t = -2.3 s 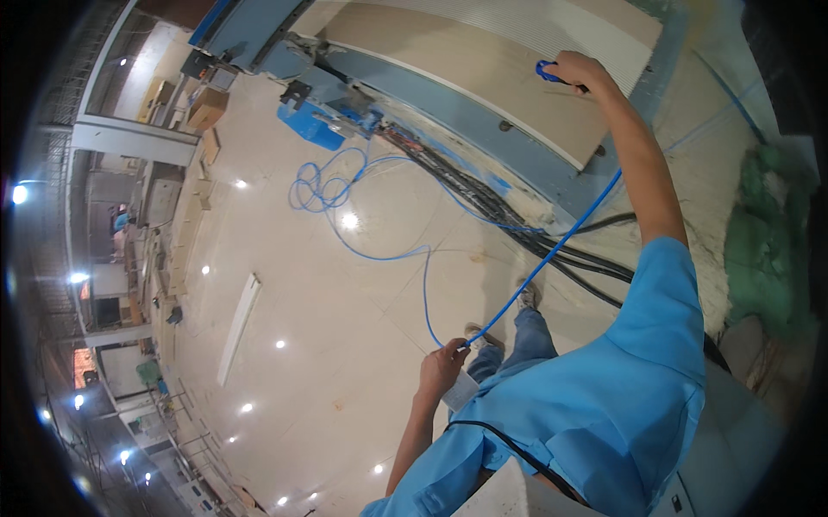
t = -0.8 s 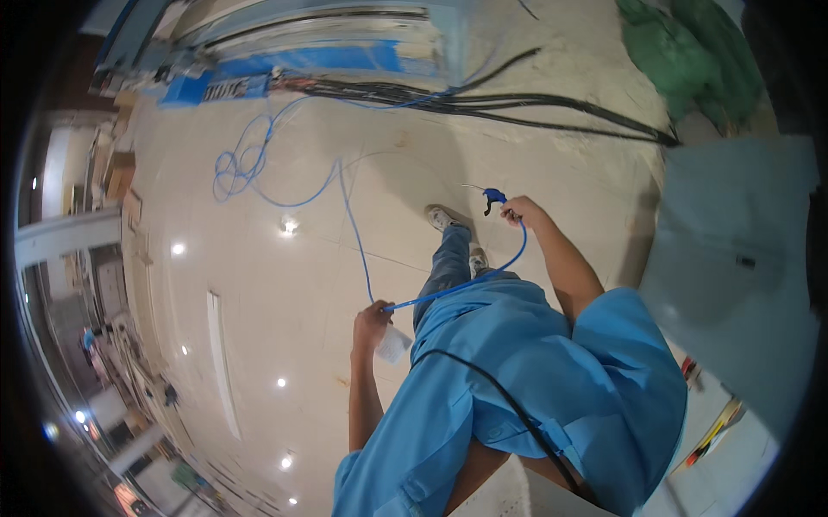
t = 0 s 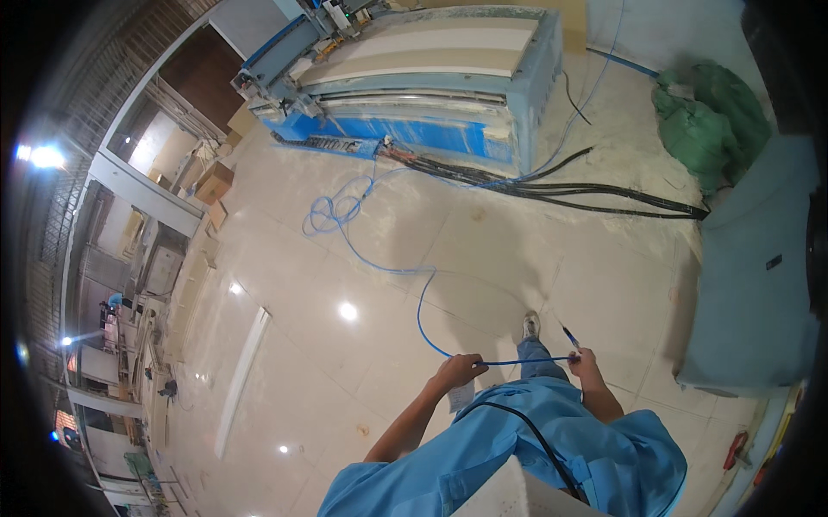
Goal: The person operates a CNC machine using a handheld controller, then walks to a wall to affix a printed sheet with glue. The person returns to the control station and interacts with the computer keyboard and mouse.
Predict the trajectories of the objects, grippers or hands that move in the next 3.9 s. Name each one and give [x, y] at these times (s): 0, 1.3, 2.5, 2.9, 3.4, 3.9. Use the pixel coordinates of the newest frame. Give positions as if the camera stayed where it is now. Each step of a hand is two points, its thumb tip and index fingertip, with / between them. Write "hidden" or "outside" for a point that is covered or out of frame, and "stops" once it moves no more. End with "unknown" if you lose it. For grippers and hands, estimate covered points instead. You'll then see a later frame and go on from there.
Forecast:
small white paper slip: [461, 394] [611, 476] [659, 452] hidden hidden hidden
left hand: [485, 368]/[480, 366] [635, 472]/[624, 471] [669, 440]/[666, 437] [684, 438]/[685, 432] [741, 440]/[743, 434] [739, 444]/[741, 438]
right hand: [578, 345]/[575, 347] outside unknown

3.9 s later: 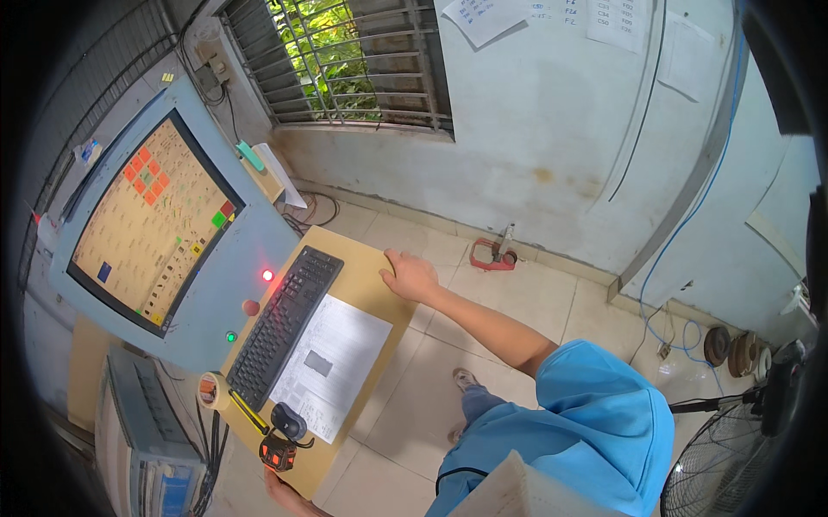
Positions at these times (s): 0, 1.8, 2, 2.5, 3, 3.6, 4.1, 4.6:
small white paper slip: hidden [434, 448] [473, 378] [478, 112] [439, 22] outside stops
white sheet with blue handwriting: [489, 18] [489, 18] [489, 18] [489, 18] [470, 4] [458, 4] [459, 4] [449, 3]
left hand: [269, 466]/[270, 457] [436, 447]/[434, 446] [466, 370]/[467, 371] [477, 110]/[472, 112] [447, 20]/[436, 18] outside stops
right hand: [384, 274]/[390, 256] [396, 268]/[397, 252] [443, 243]/[441, 234] [536, 191]/[533, 191] [513, 161]/[514, 163] [513, 141]/[515, 142] [509, 68]/[513, 58] [442, 8]/outside

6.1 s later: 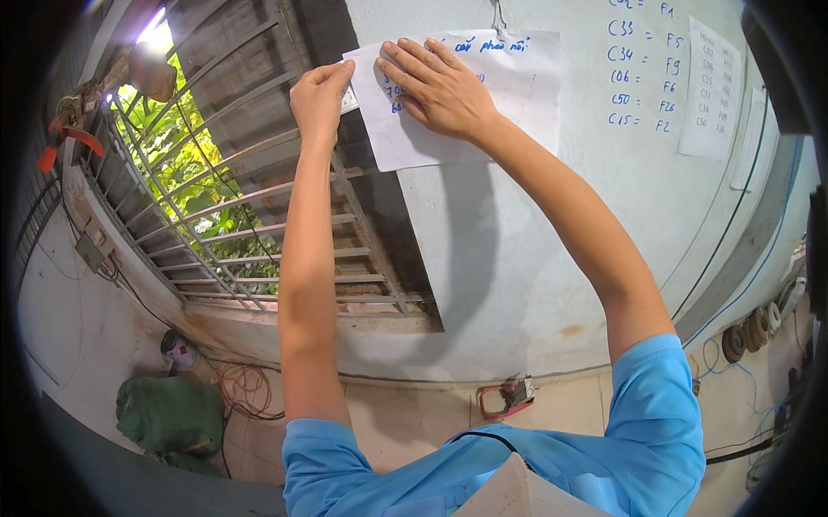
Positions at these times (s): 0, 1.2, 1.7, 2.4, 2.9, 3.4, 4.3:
small white paper slip: [348, 98] [462, 403] outside outside hidden outside outside
white sheet with blue handwriting: [455, 101] hidden hidden [533, 156] stops
left hand: [349, 65]/[344, 69] [450, 402]/[447, 396] outside outside unknown

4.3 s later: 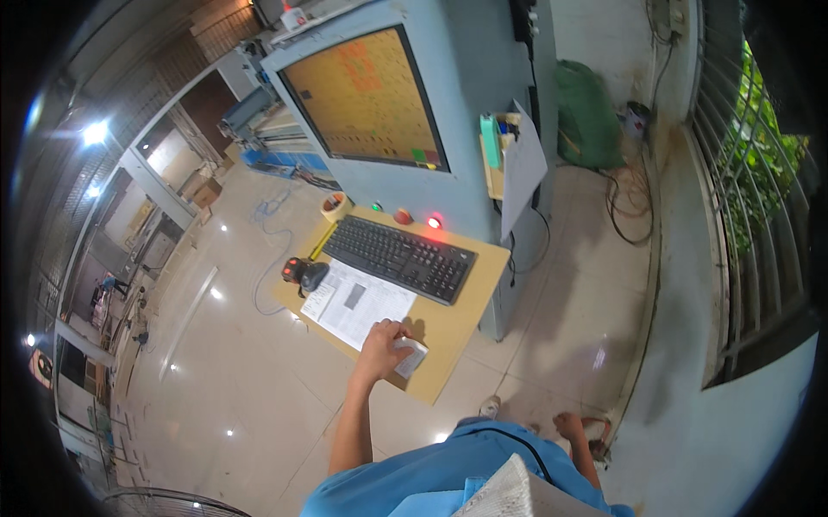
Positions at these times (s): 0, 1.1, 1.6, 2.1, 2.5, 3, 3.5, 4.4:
glue bottle with red nozzle: [294, 17] hidden hidden [435, 3] [695, 415] [677, 413] [685, 394] hidden
left hand: [409, 353]/[406, 331] [299, 1]/[296, 5] unknown
right hand: [552, 418]/[557, 420] [517, 441]/[519, 447] [480, 471]/[482, 475] [577, 381]/[640, 367] [670, 424]/[703, 421] [672, 420]/[681, 424] [680, 396]/[685, 404] unknown

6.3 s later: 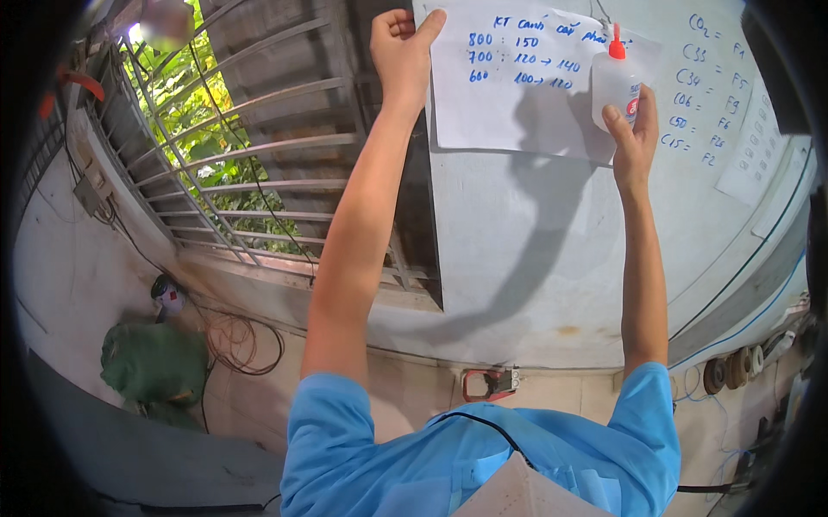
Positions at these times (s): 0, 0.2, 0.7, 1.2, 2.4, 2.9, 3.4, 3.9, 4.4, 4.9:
white sheet with blue handwriting: [524, 81] [529, 81] [536, 76] [547, 75] stops
glue bottle with red nozzle: [616, 88] [623, 90] [638, 73] outside outside outside outside outside outside [603, 4]
left hand: [444, 14]/[412, 14] [445, 19]/[399, 8] [509, 65]/[468, 16] stops
right hand: [605, 107]/[616, 83] [611, 104]/[621, 80] [632, 86]/[629, 60] outside outside outside [558, 5]/outside [574, 8]/outside [591, 20]/outside [607, 24]/outside

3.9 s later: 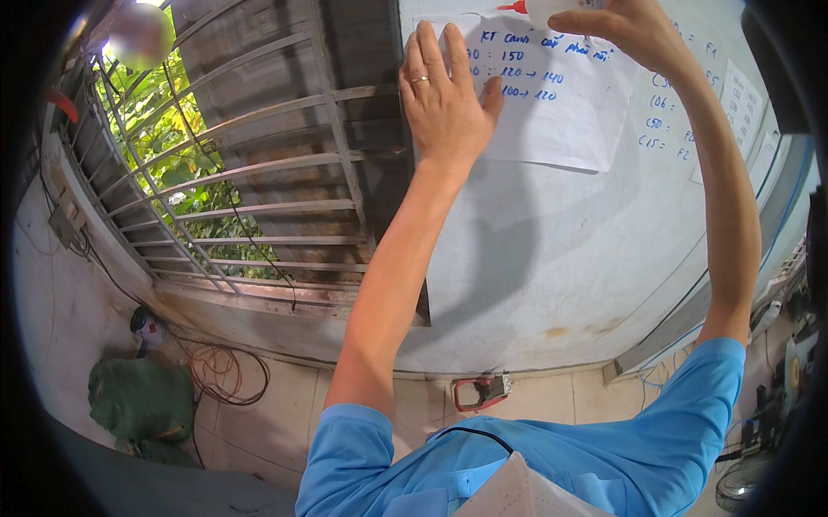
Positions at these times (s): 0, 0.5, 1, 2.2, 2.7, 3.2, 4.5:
glue bottle with red nozzle: [560, 12] [574, 15] [586, 21] [519, 44] [490, 43] [518, 44] [625, 204]
left hand: [495, 82]/[456, 30] [494, 84]/[452, 30] [495, 82]/[455, 32] [493, 83]/[451, 29] [487, 86]/[442, 28] [485, 82]/[437, 26] [425, 157]/[433, 142]
right hand: [560, 26]/outside [577, 38]/[581, 3] [590, 40]/[594, 10] [519, 39]/[513, 20] [492, 36]/[485, 21] [519, 37]/[509, 29] [637, 207]/[621, 173]

